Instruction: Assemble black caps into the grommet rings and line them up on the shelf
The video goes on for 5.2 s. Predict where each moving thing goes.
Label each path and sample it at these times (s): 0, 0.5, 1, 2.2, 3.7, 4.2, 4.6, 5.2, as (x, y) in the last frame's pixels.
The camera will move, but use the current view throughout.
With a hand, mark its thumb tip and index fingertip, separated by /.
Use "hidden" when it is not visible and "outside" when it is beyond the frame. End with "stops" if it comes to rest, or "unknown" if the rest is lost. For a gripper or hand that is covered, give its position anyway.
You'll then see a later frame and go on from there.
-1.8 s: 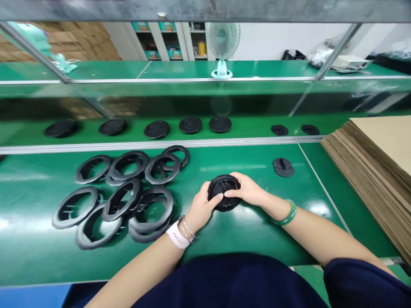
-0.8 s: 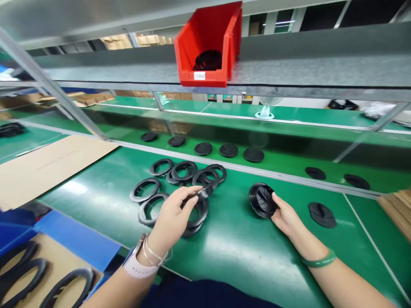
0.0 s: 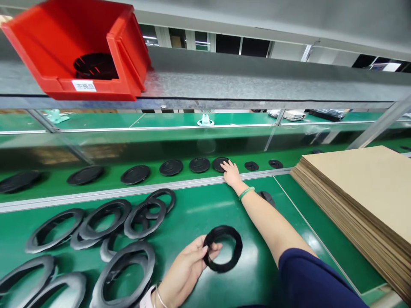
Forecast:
black grommet with cap: (221, 164) (217, 174) stops
black grommet ring: (223, 249) (215, 238) (207, 233) (210, 233) (211, 232) (211, 231) (212, 233) (211, 229)
black round cap: (252, 166) (249, 166) (222, 203) (212, 231) (213, 230) (213, 229) (214, 231) (212, 227)
left hand: (211, 248)/(214, 244) (209, 240)/(214, 242) (210, 254)/(206, 246) (212, 253)/(203, 235) (212, 253)/(204, 235) (212, 253)/(204, 234) (213, 254)/(204, 236) (214, 250)/(203, 231)
right hand: (226, 170)/(222, 164) (250, 166)/(249, 166) (225, 198)/(224, 197) (216, 233)/(211, 236) (213, 234)/(210, 235) (214, 235)/(210, 235) (215, 234)/(207, 226) (216, 218)/(213, 208)

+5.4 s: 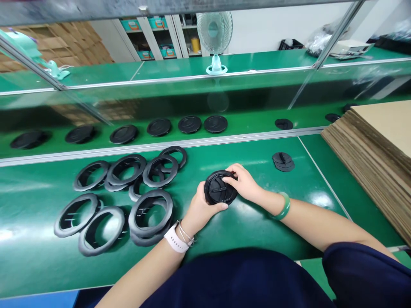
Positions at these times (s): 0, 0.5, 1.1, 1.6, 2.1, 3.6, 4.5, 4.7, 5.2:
black grommet ring: (220, 188) (218, 193) (209, 198) (228, 162) (237, 140) (231, 126) stops
black round cap: (220, 187) (217, 192) (209, 197) (228, 161) (237, 139) (231, 125) stops
black grommet ring: (161, 171) (161, 171) (161, 171) (162, 169) (232, 207) (221, 188) stops
black round cap: (284, 124) (284, 124) (284, 124) (284, 124) (284, 124) (222, 186) stops
left hand: (226, 202)/(214, 183) (217, 191)/(214, 186) (218, 192)/(215, 184) (165, 183)/(169, 178) (224, 199)/(225, 204) (223, 204)/(215, 188) stops
right hand: (225, 177)/(225, 175) (223, 180)/(227, 178) (222, 191)/(221, 179) (236, 154)/(233, 152) (244, 138)/(240, 135) (224, 182)/(222, 183) (225, 188)/(223, 190) stops

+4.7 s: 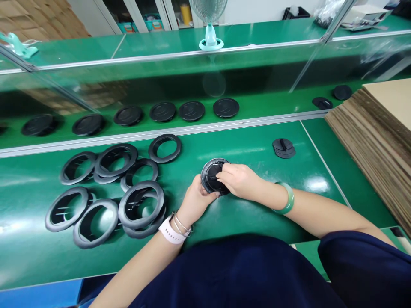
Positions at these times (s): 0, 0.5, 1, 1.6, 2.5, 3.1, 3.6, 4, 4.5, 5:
black grommet ring: (216, 177) (218, 176) (220, 177) (218, 180) (207, 188) (218, 164) (235, 145) (241, 117) (244, 99) (244, 99)
black round cap: (217, 177) (219, 176) (220, 177) (218, 179) (206, 188) (218, 164) (236, 144) (242, 115) (245, 98) (245, 98)
black grommet ring: (141, 204) (141, 204) (141, 204) (141, 204) (141, 204) (181, 196) (216, 188) (233, 193) (231, 191) (218, 174)
black round cap: (283, 148) (283, 148) (283, 148) (283, 148) (283, 148) (283, 148) (283, 148) (283, 148) (283, 148) (252, 159)
left hand: (220, 193)/(211, 178) (221, 194)/(212, 179) (222, 194)/(212, 180) (219, 187)/(210, 174) (214, 185)/(211, 177) unknown
right hand: (221, 178)/(219, 179) (221, 179)/(218, 178) (221, 179)/(214, 171) (220, 168)/(221, 165) (216, 183)/(217, 172) (225, 150)/(223, 148) (235, 136)/(228, 136) (239, 119)/(237, 113) (272, 120)/(271, 121) (249, 157)/(247, 152)

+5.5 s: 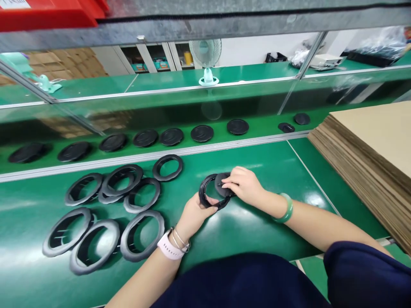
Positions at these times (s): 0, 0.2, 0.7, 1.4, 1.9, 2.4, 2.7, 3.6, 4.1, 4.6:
black grommet ring: (215, 192) (214, 193) (216, 192) (216, 192) (217, 194) (217, 194) (217, 190) (217, 197) (222, 175) (227, 163)
black round cap: (223, 184) (214, 191) (216, 191) (216, 192) (217, 193) (217, 193) (217, 189) (217, 196) (222, 174) (227, 163)
black grommet ring: (168, 168) (168, 168) (168, 168) (168, 168) (168, 168) (168, 168) (168, 168) (168, 168) (168, 168) (208, 199)
left hand: (218, 209)/(213, 199) (219, 207)/(210, 192) (220, 208)/(210, 193) (221, 209)/(211, 195) (221, 210)/(212, 195) (221, 210)/(212, 195) (220, 207)/(210, 193) (213, 198)/(210, 193) (200, 190)/(192, 177) (225, 208)/(217, 197)
right hand: (224, 183)/(223, 183) (214, 192)/(213, 191) (219, 194)/(216, 195) (218, 195)/(216, 194) (218, 196)/(217, 195) (219, 193)/(212, 188) (221, 182)/(218, 174) (216, 199)/(216, 185) (223, 173)/(223, 165) (234, 156)/(230, 156)

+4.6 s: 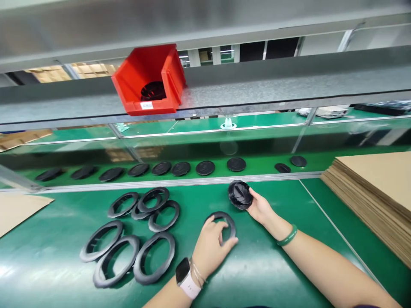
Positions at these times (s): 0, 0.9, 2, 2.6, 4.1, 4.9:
black grommet ring: (240, 195) (253, 163) stops
black round cap: (240, 194) (253, 162) stops
black grommet ring: (220, 229) (216, 242) (234, 231) (228, 224) (230, 220) (230, 221)
black round cap: (283, 168) (274, 162) (249, 197) (248, 198) (231, 213) (232, 213)
left hand: (236, 240)/(229, 228) (232, 238)/(229, 226) (226, 224)/(229, 229) (230, 241)/(224, 233) (232, 237)/(224, 222) (232, 237)/(225, 223)
right hand: (247, 189)/(243, 188) (271, 166)/(268, 161) (252, 201)/(248, 198) (247, 199)/(246, 198) (232, 221)/(231, 221) (233, 221)/(231, 222)

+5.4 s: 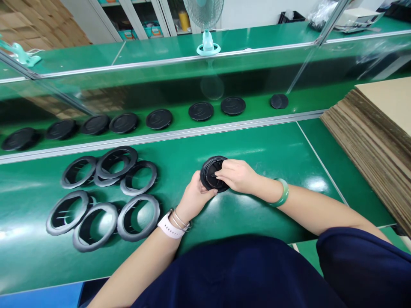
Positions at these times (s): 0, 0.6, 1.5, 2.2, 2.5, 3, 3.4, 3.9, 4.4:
black grommet ring: (216, 174) (216, 174) (216, 172) (216, 178) (215, 178) (235, 125) (261, 96) (245, 106) (245, 106)
black round cap: (216, 174) (216, 174) (216, 171) (216, 177) (215, 177) (235, 124) (261, 95) (245, 105) (245, 105)
black grommet ring: (138, 217) (138, 217) (138, 217) (138, 217) (138, 217) (167, 204) (190, 194) (218, 181) (219, 180)
black round cap: (279, 101) (279, 101) (279, 101) (279, 101) (279, 101) (279, 101) (273, 100) (268, 98) (279, 93)
left hand: (219, 191)/(210, 177) (219, 191)/(210, 177) (219, 190)/(209, 173) (211, 179)/(209, 174) (211, 179)/(209, 174) unknown
right hand: (219, 176)/(217, 176) (218, 176)/(216, 176) (221, 162)/(218, 155) (215, 178)/(216, 167) (215, 180)/(216, 168) (241, 114)/(239, 116) (263, 94)/(267, 89) (259, 105)/(259, 94) (280, 97)/(282, 91)

